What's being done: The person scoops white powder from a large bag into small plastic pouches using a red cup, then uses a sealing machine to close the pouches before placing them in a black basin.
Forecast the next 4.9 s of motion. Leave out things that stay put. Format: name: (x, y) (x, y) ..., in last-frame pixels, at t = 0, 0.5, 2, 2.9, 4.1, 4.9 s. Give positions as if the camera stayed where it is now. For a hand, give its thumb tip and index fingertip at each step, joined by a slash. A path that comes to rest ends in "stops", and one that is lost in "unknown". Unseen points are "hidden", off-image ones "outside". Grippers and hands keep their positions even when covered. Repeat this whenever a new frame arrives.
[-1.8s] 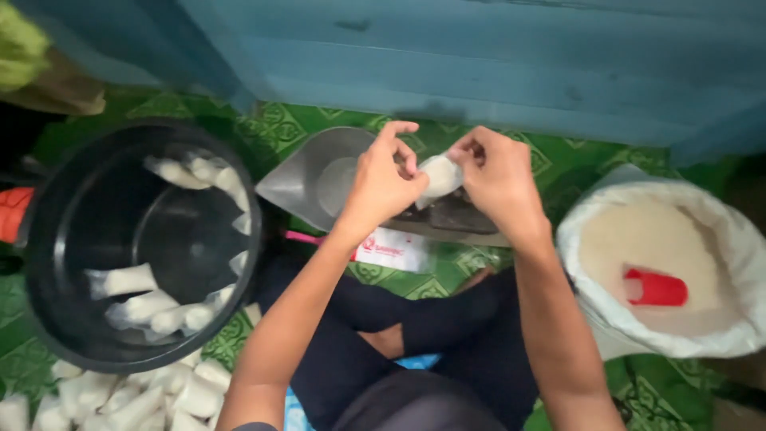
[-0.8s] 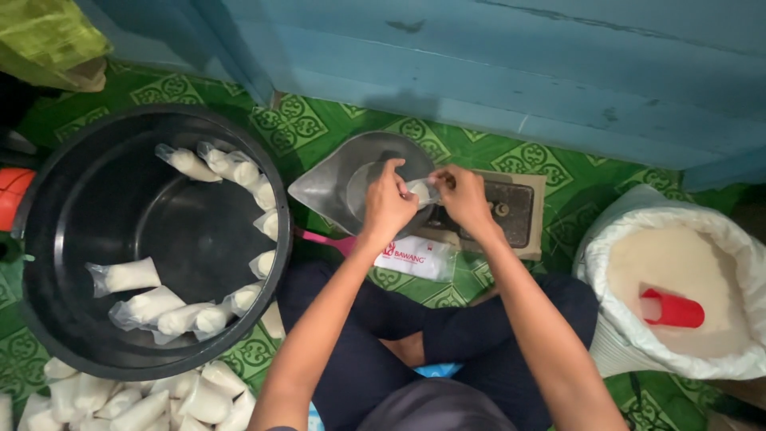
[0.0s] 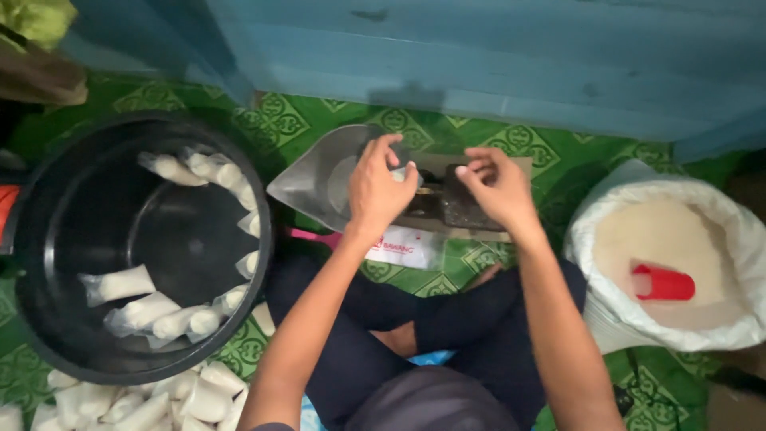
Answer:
red plastic cup: (663, 284) (663, 284) (663, 284) (663, 284) (677, 271) (705, 256)
left hand: (412, 170)/(404, 143) (702, 288)/(719, 268) (750, 208)/(739, 202) (698, 228)/(680, 213) (621, 257)/(628, 251) (489, 320)/(495, 315)
right hand: (461, 172)/(470, 155) (676, 254)/(670, 247) (705, 282)/(722, 254) (706, 256)/(684, 241) (662, 287)/(717, 269) (716, 256)/(716, 260)

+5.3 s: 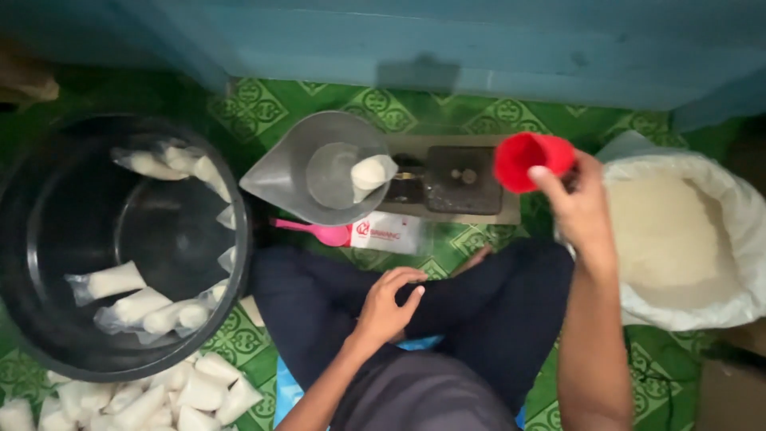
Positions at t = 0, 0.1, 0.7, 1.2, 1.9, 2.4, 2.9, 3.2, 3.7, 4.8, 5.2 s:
small clear pouch of white powder: (371, 175) (371, 175) (361, 177) (369, 174) (368, 174) (368, 173) (366, 172) (375, 168) (379, 160) (369, 171) (369, 171)
red plastic cup: (534, 162) (481, 158) (382, 145) (372, 147) (377, 153) (385, 145) (397, 145) (410, 145) (421, 149) (432, 152) (430, 155)
left hand: (421, 289)/(427, 279) (408, 279)/(415, 269) (359, 202)/(341, 175) (365, 188)/(349, 164) (365, 186)/(344, 161) (362, 188)/(345, 163) (347, 171)/(339, 156) (369, 160)/(360, 141) (376, 158)/(376, 146) (362, 224)/(356, 210) (370, 250)/(365, 235)
right hand: (527, 167)/(553, 152) (473, 169)/(505, 144) (395, 184)/(395, 118) (385, 182)/(383, 120) (381, 182)/(395, 134) (384, 166)/(404, 131) (396, 154)/(421, 138) (406, 149)/(433, 141) (414, 151)/(445, 150) (422, 156)/(455, 156) (422, 159)/(453, 157)

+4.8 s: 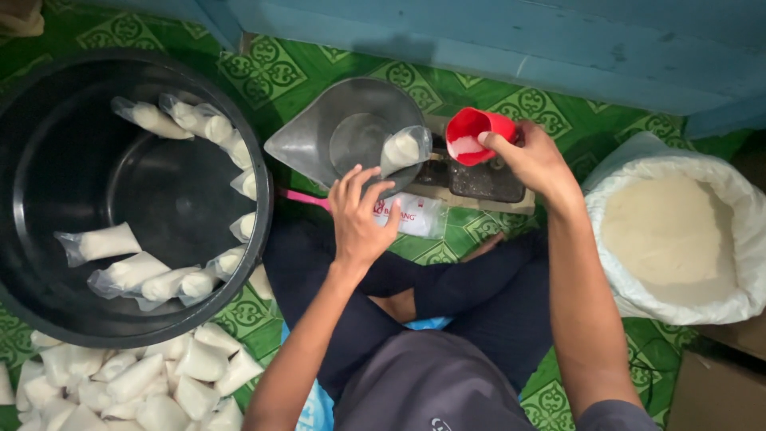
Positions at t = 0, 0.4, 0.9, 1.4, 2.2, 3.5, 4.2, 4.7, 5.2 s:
red plastic cup: (480, 135) (476, 138) (472, 139) (470, 140) (467, 140) (719, 222) (473, 121) (425, 120) (411, 130)
left hand: (396, 204)/(392, 189) (399, 231)/(396, 215) (398, 235)/(394, 217) (395, 235)/(391, 218) (396, 237)/(392, 221) (497, 273)/(499, 261) (417, 198)/(408, 168) (399, 176)/(380, 148) (390, 170)/(378, 138)
right hand: (472, 138)/(497, 141) (470, 141)/(495, 142) (467, 142)/(490, 142) (466, 142)/(487, 142) (461, 141)/(484, 143) (681, 234)/(756, 229) (466, 158)/(498, 99) (423, 160)/(444, 97) (406, 165)/(432, 106)

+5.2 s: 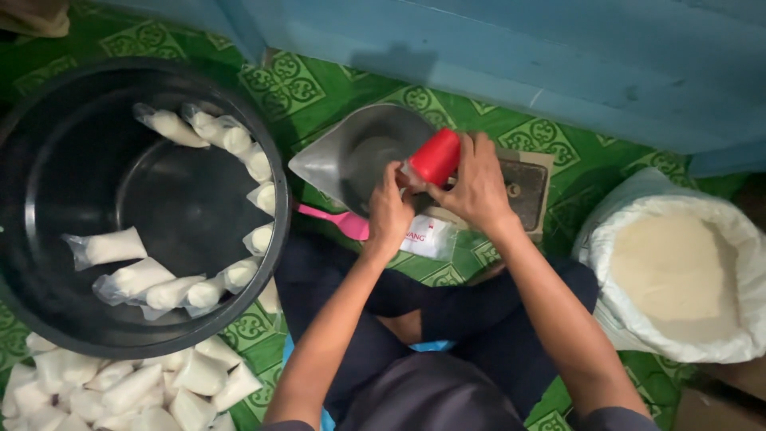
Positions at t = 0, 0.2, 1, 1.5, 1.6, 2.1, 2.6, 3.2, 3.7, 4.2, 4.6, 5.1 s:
small clear pouch of white powder: (410, 178) (408, 177) (416, 175) (416, 175) (418, 175) (429, 172) (432, 171) (420, 174) stops
red plastic cup: (436, 157) (434, 159) (449, 153) (453, 155) (456, 155) (491, 151) (502, 160) (497, 165) (494, 165) (482, 159) (468, 152) (464, 153)
left hand: (409, 192)/(400, 162) (407, 192)/(399, 161) (408, 193)/(397, 161) (396, 189)/(392, 162) (397, 181)/(392, 160) (428, 165)/(424, 151) (442, 180)/(436, 165) (443, 195)/(431, 186) (411, 257)/(413, 229) (410, 261)/(413, 235) stops
right hand: (428, 189)/(458, 135) (426, 194)/(457, 145) (439, 171)/(463, 140) (448, 163)/(472, 147) (452, 160)/(475, 144) (487, 154)/(510, 147) (493, 162)/(513, 156) (494, 169)/(515, 163) (487, 170)/(510, 162) (469, 171)/(508, 150) (452, 183)/(495, 142) (449, 184)/(493, 141)

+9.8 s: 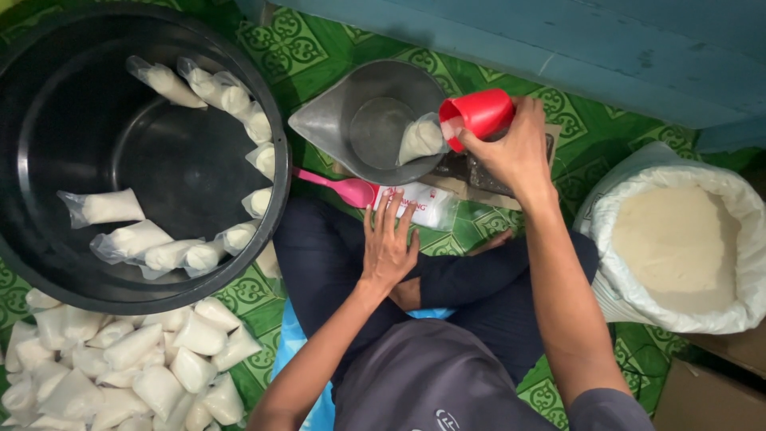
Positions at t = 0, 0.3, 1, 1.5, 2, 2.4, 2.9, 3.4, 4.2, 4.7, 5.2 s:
left hand: (413, 231)/(415, 204) (413, 230)/(414, 202) (412, 230)/(414, 202) (412, 230)/(413, 203) (412, 230)/(411, 203) (412, 230)/(412, 203) (413, 231)/(413, 203) (412, 231)/(413, 203) (412, 229)/(413, 203) (416, 238)/(420, 214) (419, 241)/(423, 217)

